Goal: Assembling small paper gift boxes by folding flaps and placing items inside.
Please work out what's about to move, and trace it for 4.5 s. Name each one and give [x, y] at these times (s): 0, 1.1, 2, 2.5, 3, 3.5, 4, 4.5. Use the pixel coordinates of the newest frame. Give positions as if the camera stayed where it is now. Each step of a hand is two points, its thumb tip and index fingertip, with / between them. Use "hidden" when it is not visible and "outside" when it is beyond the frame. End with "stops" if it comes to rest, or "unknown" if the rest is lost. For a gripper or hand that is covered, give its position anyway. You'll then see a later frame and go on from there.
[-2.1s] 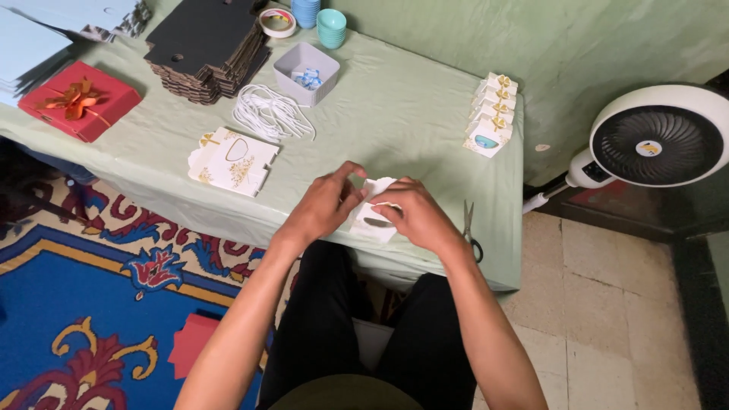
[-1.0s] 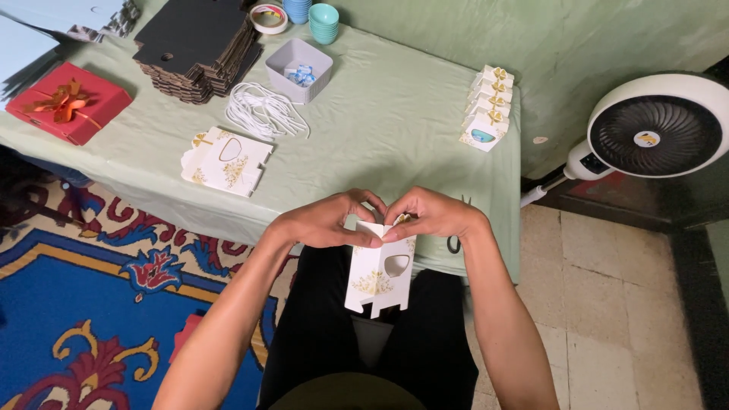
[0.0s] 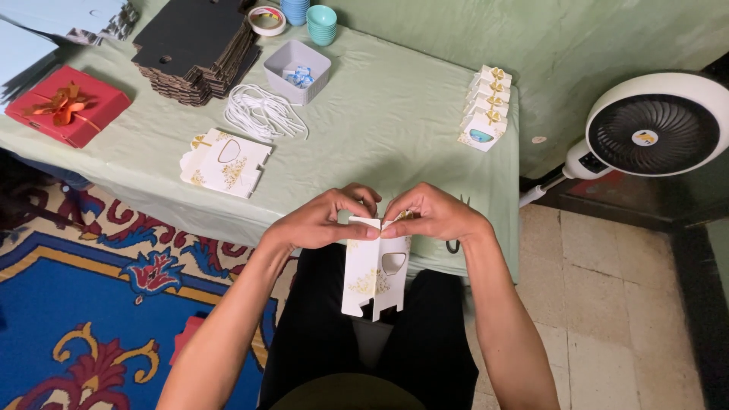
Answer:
white and gold paper gift box: [376, 266] [393, 270] [372, 257] [368, 262] [368, 260] stops
left hand: [378, 237]/[378, 239] [386, 254]/[382, 229] [385, 239]/[387, 231] [381, 236]/[383, 232] [379, 237]/[383, 233] [376, 226]/[378, 226] [375, 224]/[380, 227] [376, 221]/[377, 221]
right hand: [388, 238]/[381, 234] [413, 247]/[408, 236] [390, 240]/[392, 232] [384, 240]/[388, 239] [385, 238]/[387, 236] [382, 237]/[380, 234] [381, 234]/[382, 230] [381, 230]/[382, 226]

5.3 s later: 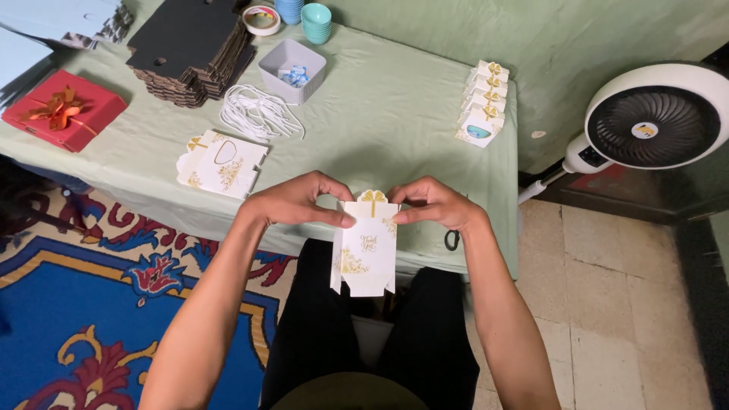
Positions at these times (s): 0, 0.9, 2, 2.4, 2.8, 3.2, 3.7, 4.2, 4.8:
white and gold paper gift box: [367, 245] [363, 217] [363, 203] [375, 192] [371, 187] [366, 190] [366, 188] [352, 193] [356, 188]
left hand: [355, 232]/[362, 221] [367, 203]/[356, 161] [335, 165]/[335, 178] [351, 206]/[357, 182] [362, 194]/[347, 157] [372, 203]/[355, 161] [385, 217]/[337, 162] [352, 218]/[345, 157] [375, 214]/[336, 154]
right hand: [394, 225]/[391, 215] [373, 189]/[374, 177] [386, 208]/[378, 192] [388, 199]/[390, 209] [375, 197]/[380, 201] [366, 209]/[387, 183] [373, 212]/[392, 186] [381, 227]/[385, 185] [378, 205]/[383, 176]

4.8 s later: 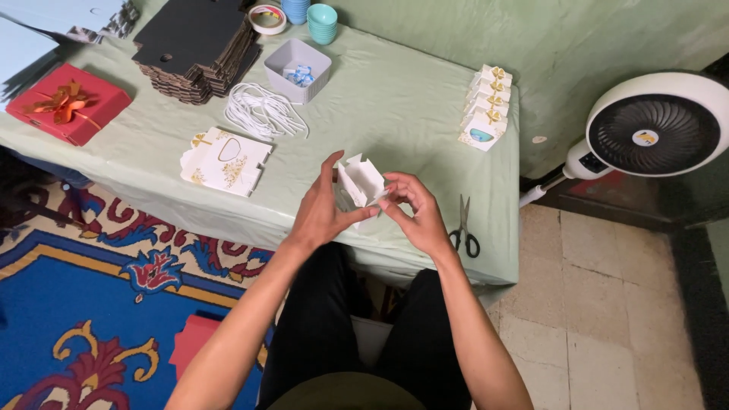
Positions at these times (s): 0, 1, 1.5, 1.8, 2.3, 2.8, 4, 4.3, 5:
left hand: [378, 213]/[340, 152] [358, 201]/[355, 195] [356, 194]/[349, 198] [351, 196]/[351, 193] [350, 198]/[353, 197] [349, 196]/[353, 209] [350, 215]/[356, 207] [346, 229]/[356, 201] [351, 200]/[347, 213]
right hand: [381, 205]/[387, 176] [382, 200]/[378, 190] [385, 197]/[383, 188] [385, 200]/[383, 188] [387, 199]/[380, 190] [387, 202]/[375, 194] [371, 212]/[368, 211] [370, 210]/[365, 203] [373, 205]/[370, 206]

